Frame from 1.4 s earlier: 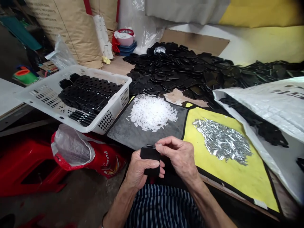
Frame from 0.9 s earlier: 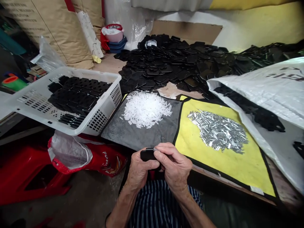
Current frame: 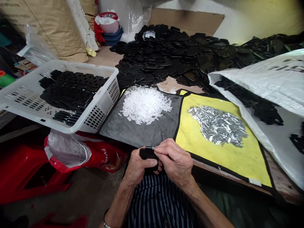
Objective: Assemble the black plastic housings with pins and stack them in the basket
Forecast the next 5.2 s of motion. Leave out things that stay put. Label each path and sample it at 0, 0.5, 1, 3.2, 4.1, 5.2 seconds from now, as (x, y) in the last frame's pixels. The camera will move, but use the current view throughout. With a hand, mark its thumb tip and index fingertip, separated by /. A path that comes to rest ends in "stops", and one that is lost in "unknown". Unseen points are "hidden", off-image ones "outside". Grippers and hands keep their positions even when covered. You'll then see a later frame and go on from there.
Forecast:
black plastic housing cover: (149, 157) (149, 161) (151, 164) (167, 178) (181, 168) (156, 168)
black perforated plastic plate: hidden hidden hidden hidden (271, 113) (159, 158)
left hand: (159, 160)/(157, 157) (160, 167)/(159, 163) (164, 169)/(162, 167) (176, 179)/(174, 177) (193, 166)/(190, 166) (165, 167)/(166, 159)
right hand: (159, 149)/(154, 153) (157, 150)/(156, 155) (160, 155)/(158, 164) (264, 113)/(277, 112) (261, 117)/(257, 106) (159, 155)/(152, 149)

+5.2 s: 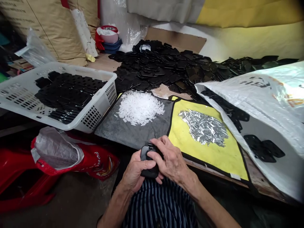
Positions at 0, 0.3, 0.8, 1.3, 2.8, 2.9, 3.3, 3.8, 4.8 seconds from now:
black plastic housing cover: (149, 163) (148, 165) (149, 167) (151, 168) (153, 157) (154, 156) (153, 135) (154, 135) (155, 136)
black perforated plastic plate: (152, 154) (150, 158) (149, 164) (152, 166) (153, 156) (154, 155) (154, 134) stops
small metal pin: hidden hidden hidden hidden hidden hidden (195, 130) (166, 131) hidden
left hand: (157, 162)/(158, 155) (154, 172)/(158, 159) (153, 164)/(155, 170) (154, 161)/(156, 163) (158, 150)/(156, 153) (160, 149)/(158, 151) (150, 137)/(149, 141) (149, 137)/(150, 142) (149, 139)/(151, 141)
right hand: (152, 151)/(146, 146) (152, 152)/(151, 140) (153, 156)/(150, 153) (158, 153)/(153, 152) (195, 131)/(194, 134) (199, 128)/(196, 131) (196, 127)/(197, 131) (169, 133)/(166, 127) (163, 134)/(159, 137)

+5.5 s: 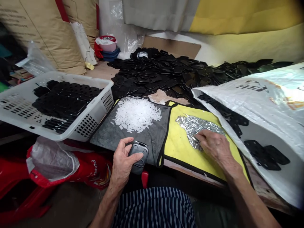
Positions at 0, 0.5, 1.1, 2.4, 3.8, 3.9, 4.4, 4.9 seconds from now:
black plastic housing cover: (138, 158) (140, 164) (135, 168) (135, 167) (119, 178) (114, 176) (48, 106) (51, 114)
black perforated plastic plate: (138, 156) (140, 163) (135, 167) (135, 165) (119, 176) (114, 175) (49, 106) (51, 113)
small metal pin: hidden (171, 145) (145, 153) (143, 155) hidden hidden hidden hidden
left hand: (143, 153)/(133, 140) (144, 158)/(136, 144) (137, 161)/(132, 149) (139, 164)/(131, 151) (123, 172)/(120, 150) (117, 171)/(115, 149) (80, 170)/(93, 161) (108, 177)/(112, 173)
right hand: (198, 136)/(198, 138) (173, 143)/(173, 143) (147, 154)/(149, 153) (149, 155)/(147, 159) (126, 166)/(128, 165) (120, 162)/(123, 164) (56, 93)/(69, 93) (51, 108)/(51, 101)

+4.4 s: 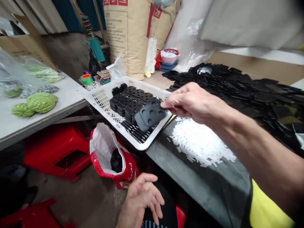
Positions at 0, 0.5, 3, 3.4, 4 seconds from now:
black plastic housing cover: (150, 117) (137, 118) hidden hidden hidden
black perforated plastic plate: (151, 116) (137, 117) hidden hidden hidden
left hand: (153, 190)/(157, 181) (160, 202)/(158, 195) (223, 198)/(212, 190) (249, 201)/(236, 194) (261, 225)/(245, 214)
right hand: (162, 107)/(174, 110) (137, 113)/(142, 108) (215, 106)/(215, 106) (259, 130)/(260, 131) (235, 133)/(240, 130)

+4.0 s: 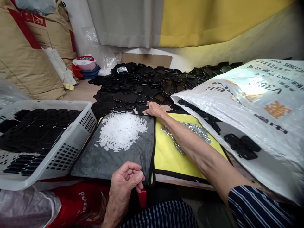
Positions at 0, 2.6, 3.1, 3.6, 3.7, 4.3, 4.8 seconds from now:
black plastic housing cover: hidden (146, 172) (145, 171) (144, 173) (145, 172) (124, 180) (118, 182)
black perforated plastic plate: hidden (265, 158) (251, 149) (242, 142) (225, 141) (134, 177) (119, 184)
left hand: (143, 171)/(141, 169) (135, 163)/(148, 159) (136, 164)/(148, 159) (136, 163)/(149, 159) (136, 163)/(149, 158) (129, 177)/(128, 163) (122, 174)/(125, 171)

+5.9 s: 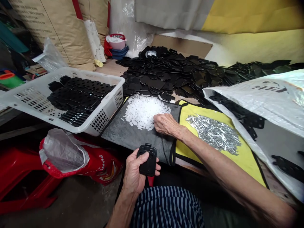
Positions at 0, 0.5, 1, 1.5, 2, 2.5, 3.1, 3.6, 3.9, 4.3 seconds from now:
black plastic housing cover: (147, 160) (148, 163) (150, 166) (157, 173) (158, 166) (160, 172) (163, 162) (161, 144) (166, 143) (166, 143)
black perforated plastic plate: (147, 161) (147, 163) (149, 166) (156, 173) (158, 166) (160, 172) (163, 162) (162, 143) (166, 142) (166, 142)
small metal pin: hidden hidden hidden hidden hidden hidden hidden (202, 127) (180, 140) (180, 137)
left hand: (148, 151)/(149, 152) (147, 153)/(150, 156) (152, 161)/(153, 158) (157, 167)/(162, 163) (160, 156)/(162, 160) (162, 164)/(161, 164) (170, 157)/(163, 155) (160, 146)/(161, 148) stops
right hand: (158, 124)/(157, 123) (157, 148)/(158, 150) (160, 153)/(162, 154) (164, 156)/(161, 157) (162, 161)/(161, 154) (165, 161)/(162, 161) (201, 130)/(199, 131) (202, 128)/(200, 130) (179, 141)/(182, 142) (185, 137)/(183, 140)

